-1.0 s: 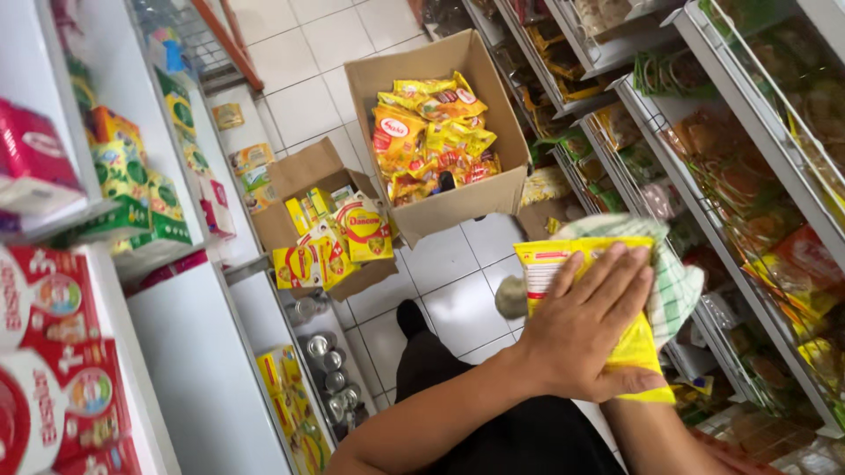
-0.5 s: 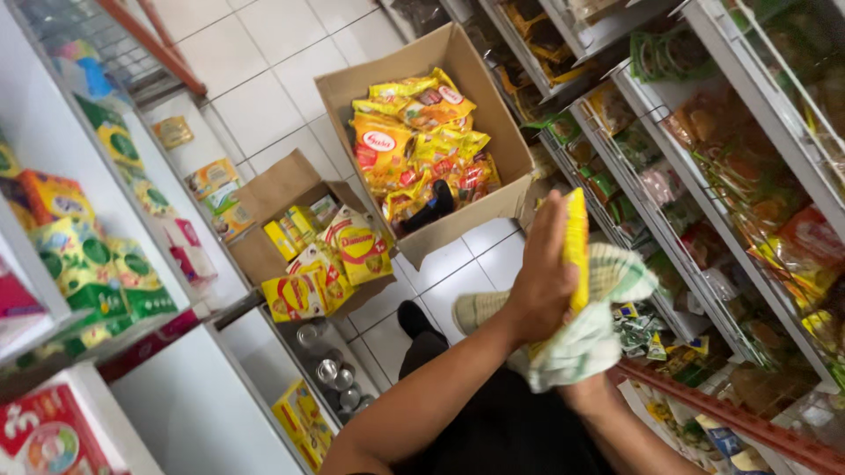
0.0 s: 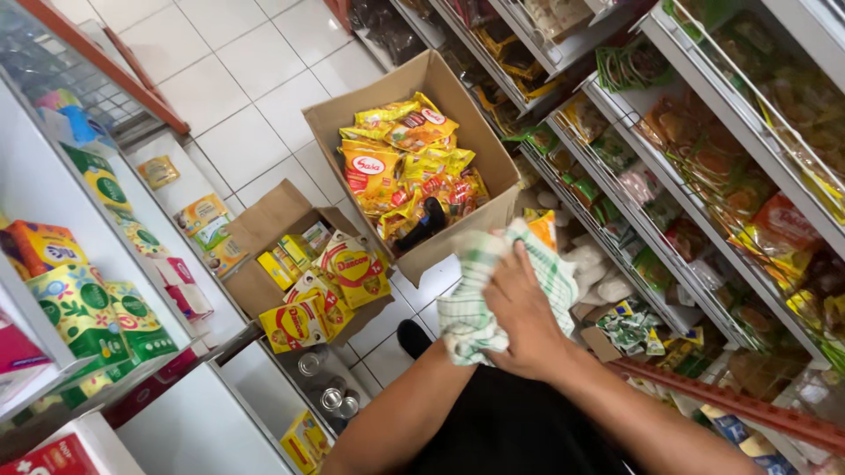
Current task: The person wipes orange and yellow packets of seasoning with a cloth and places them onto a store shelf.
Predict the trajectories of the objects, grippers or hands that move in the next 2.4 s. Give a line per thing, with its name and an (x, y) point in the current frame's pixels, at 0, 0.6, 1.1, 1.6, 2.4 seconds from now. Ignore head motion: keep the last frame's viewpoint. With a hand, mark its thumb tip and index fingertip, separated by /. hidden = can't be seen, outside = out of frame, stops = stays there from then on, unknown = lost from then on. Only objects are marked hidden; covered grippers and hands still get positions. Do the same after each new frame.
yellow-orange Sasa seasoning packet: (539, 232) (408, 277) (440, 246) (441, 306) (457, 227)
green and white checked cloth: (495, 290) (531, 299) (442, 306) (502, 253) (485, 275)
left hand: (479, 262)/(493, 234) (378, 258)/(411, 217) (373, 265)/(438, 227) (390, 286)/(455, 235) (425, 274)/(465, 241)
right hand: (470, 335)/(471, 287) (492, 357)/(479, 292) (447, 328)/(443, 256) (493, 224)/(479, 209) (494, 278)/(481, 260)

